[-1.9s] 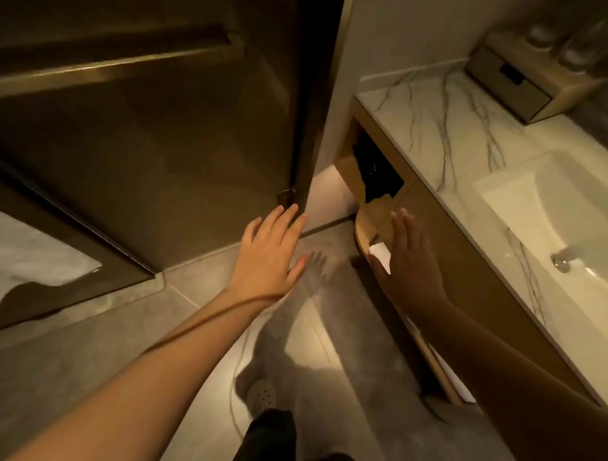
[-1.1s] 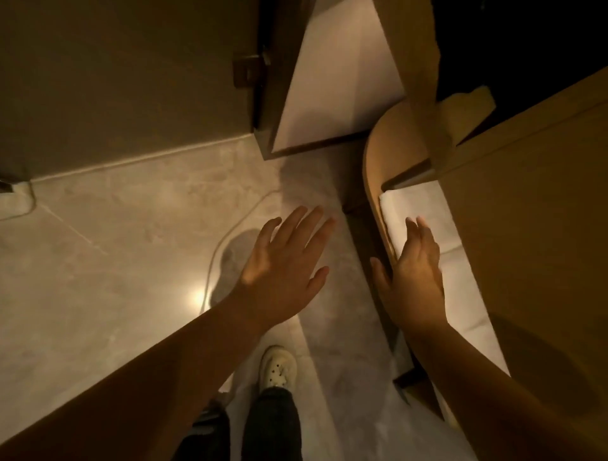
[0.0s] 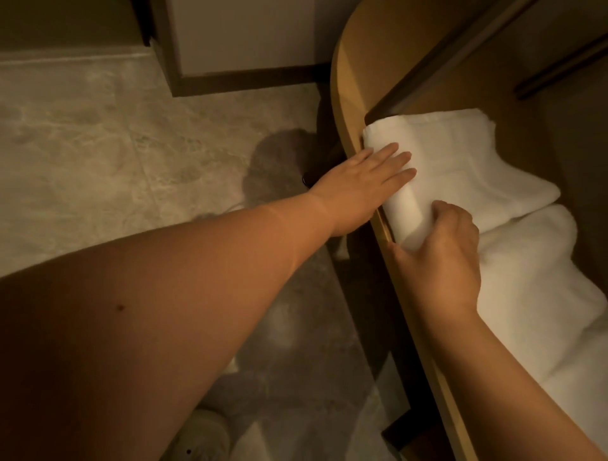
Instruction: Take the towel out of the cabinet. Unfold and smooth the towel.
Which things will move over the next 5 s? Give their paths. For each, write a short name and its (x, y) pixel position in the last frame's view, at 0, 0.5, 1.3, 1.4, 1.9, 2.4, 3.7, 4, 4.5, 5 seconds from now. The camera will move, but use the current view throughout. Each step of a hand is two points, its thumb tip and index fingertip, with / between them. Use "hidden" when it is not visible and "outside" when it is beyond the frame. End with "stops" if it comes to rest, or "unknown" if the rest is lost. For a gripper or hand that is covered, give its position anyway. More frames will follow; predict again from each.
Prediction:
white towel: (451, 173) (450, 181) (389, 166) (366, 114) hidden hidden hidden hidden hidden hidden
left hand: (370, 199)/(414, 161) (366, 192)/(409, 167) (317, 190)/(356, 154) (291, 164)/(328, 119) unknown
right hand: (386, 238)/(437, 198) (394, 243)/(418, 209) (357, 280)/(406, 213) (343, 285)/(411, 189) unknown

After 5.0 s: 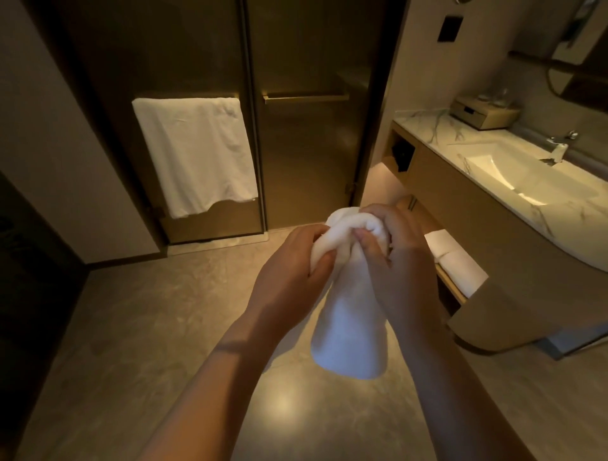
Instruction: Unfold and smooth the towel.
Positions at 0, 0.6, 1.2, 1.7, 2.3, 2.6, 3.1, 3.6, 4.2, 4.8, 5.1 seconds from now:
white towel: (342, 290) (362, 261) (346, 245) (345, 269) (341, 262) (342, 258) (353, 257) (338, 249) (335, 264) (330, 258) (331, 258)
left hand: (333, 248)/(335, 228) (346, 213)/(351, 202) (329, 226)/(319, 209) (352, 227)/(343, 212) (350, 213)/(343, 190) (333, 200)/(328, 183) (316, 212)/(310, 206) (340, 199)/(331, 204) (343, 202)/(362, 186) (333, 206)/(341, 181) (341, 191)/(337, 174)
right hand: (359, 227)/(362, 211) (379, 220)/(387, 203) (393, 198)/(387, 184) (372, 222)/(367, 205) (352, 219)/(349, 210) (359, 214)/(360, 194) (383, 188)/(382, 176) (367, 205)/(378, 191) (340, 216)/(344, 191) (328, 216)/(343, 182) (326, 217)/(340, 180)

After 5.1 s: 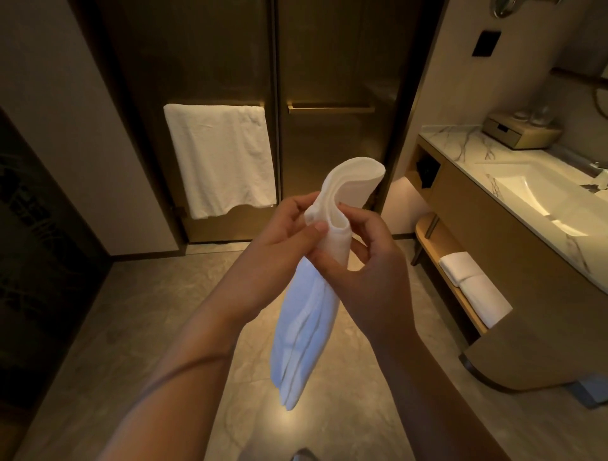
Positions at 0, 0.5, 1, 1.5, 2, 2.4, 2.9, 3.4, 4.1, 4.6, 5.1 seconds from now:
white towel: (315, 285) (327, 282) (322, 300) (317, 291) (279, 311) (287, 330) (312, 320) (309, 329) (309, 319) (322, 325) (337, 344)
left hand: (330, 215)/(331, 195) (319, 210)/(320, 204) (268, 202)/(272, 197) (255, 206)/(260, 197) (289, 220)/(293, 219) (293, 228)/(300, 225) (311, 235)/(334, 223) (326, 241)/(334, 223) (275, 230)/(285, 225) (238, 232)/(244, 225) (227, 245)/(233, 239)
right hand: (310, 243)/(334, 202) (336, 224)/(332, 212) (396, 217)/(390, 214) (425, 227)/(429, 220) (368, 244)/(369, 234) (303, 249)/(305, 238) (325, 240)/(325, 224) (333, 237)/(331, 226) (373, 235)/(371, 231) (425, 246)/(420, 243) (457, 265)/(454, 264)

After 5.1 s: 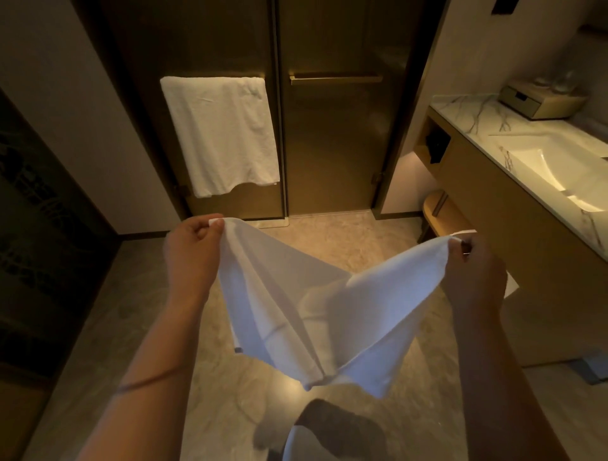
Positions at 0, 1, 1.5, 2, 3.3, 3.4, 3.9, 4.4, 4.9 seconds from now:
white towel: (328, 318) (364, 332) (364, 316) (335, 231) (372, 165) (365, 159) (350, 139) (349, 156) (343, 189)
left hand: (215, 219)/(222, 213) (267, 226)/(269, 223) (288, 223)/(289, 217) (287, 179)/(290, 177) (336, 136)/(336, 138) (332, 132)/(332, 134) (320, 124)/(320, 126) (317, 143)/(317, 143) (317, 175)/(316, 174)
right hand: (456, 239)/(454, 238) (481, 250)/(478, 251) (452, 238)/(450, 239) (400, 188)/(401, 190) (409, 141)/(408, 143) (402, 135)/(402, 138) (382, 123)/(382, 127) (373, 138)/(370, 141) (365, 174)/(365, 174)

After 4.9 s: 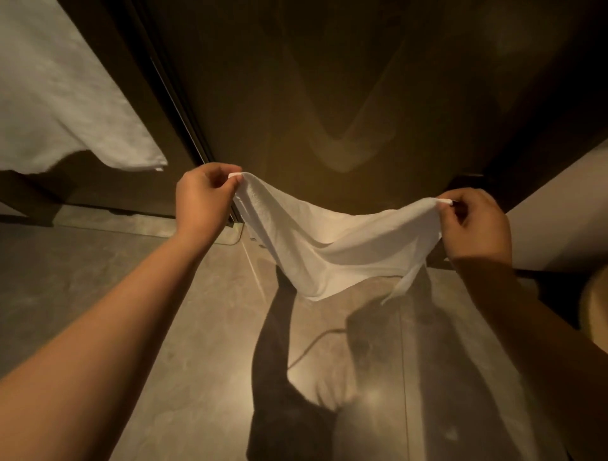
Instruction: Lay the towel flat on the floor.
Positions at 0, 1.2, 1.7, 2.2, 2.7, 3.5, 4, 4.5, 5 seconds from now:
white towel: (334, 247) (313, 296) (321, 286) (324, 285) (323, 283) (321, 284) (320, 286) (313, 298) (306, 319)
left hand: (239, 172)/(241, 166) (260, 305)/(261, 304) (289, 299)/(289, 287) (303, 295)/(298, 280) (295, 286)/(295, 281) (301, 286)/(296, 283) (297, 284)/(295, 281) (284, 302)/(283, 299) (273, 343)/(271, 342)
right hand: (442, 201)/(439, 196) (358, 324)/(364, 327) (368, 306)/(370, 301) (362, 295)/(359, 293) (354, 300)/(361, 291) (356, 301)/(359, 296) (357, 301)/(358, 297) (354, 311)/(352, 306) (343, 340)/(339, 338)

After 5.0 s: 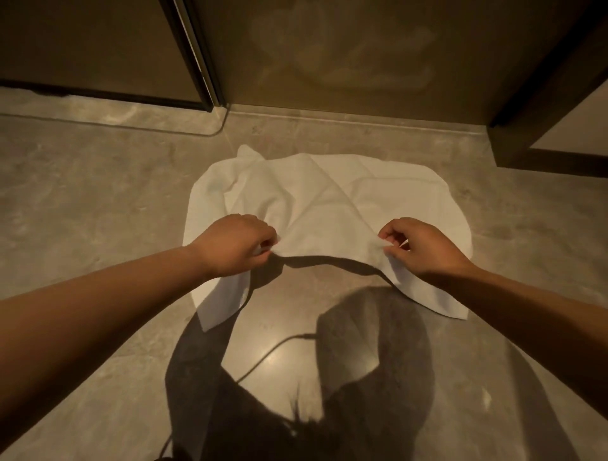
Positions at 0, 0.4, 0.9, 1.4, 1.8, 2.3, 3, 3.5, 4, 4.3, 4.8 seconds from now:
white towel: (325, 211) (322, 230) (329, 227) (321, 236) (311, 244) (310, 262) (315, 268) (315, 279) (311, 281) (308, 284) (306, 290)
left hand: (270, 249)/(267, 248) (264, 273)/(264, 272) (304, 227)/(308, 188) (298, 250)/(300, 204) (286, 269)/(287, 219) (269, 295)/(279, 243) (279, 233)/(278, 193) (283, 233)/(283, 216) (257, 205)/(264, 204) (247, 204)/(255, 203) (240, 212)/(244, 206)
right hand: (384, 246)/(379, 242) (375, 270)/(370, 272) (383, 221)/(379, 190) (405, 219)/(399, 211) (408, 232)/(408, 226) (396, 296)/(401, 259) (379, 234)/(375, 208) (376, 242)/(383, 248) (364, 227)/(361, 195) (364, 225)/(363, 208) (379, 220)/(380, 220)

